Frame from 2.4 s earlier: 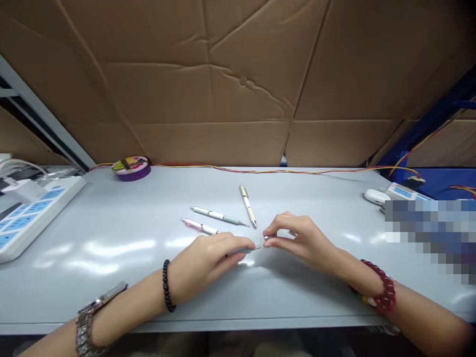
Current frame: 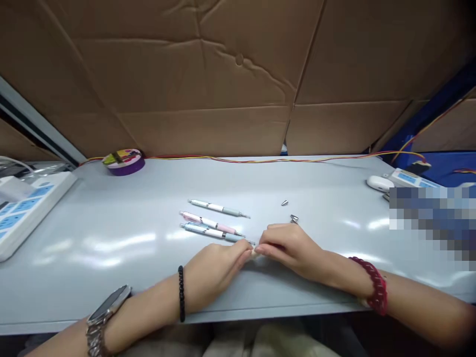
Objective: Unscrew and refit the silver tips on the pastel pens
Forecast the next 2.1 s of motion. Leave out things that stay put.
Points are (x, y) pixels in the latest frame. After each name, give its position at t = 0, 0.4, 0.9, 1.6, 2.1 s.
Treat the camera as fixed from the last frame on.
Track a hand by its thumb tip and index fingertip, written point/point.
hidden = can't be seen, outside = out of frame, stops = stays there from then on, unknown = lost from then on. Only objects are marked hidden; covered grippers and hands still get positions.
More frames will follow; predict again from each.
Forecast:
cream pen: (251, 253) (252, 253) (251, 251) (242, 226) (237, 213)
left hand: (248, 250)/(245, 266) (252, 251)/(251, 262) (252, 250)/(250, 261) (240, 234)/(250, 230) (237, 226)/(241, 215)
right hand: (257, 248)/(265, 257) (258, 247)/(267, 255) (261, 256)/(254, 244) (268, 219)/(275, 221) (271, 218)/(268, 222)

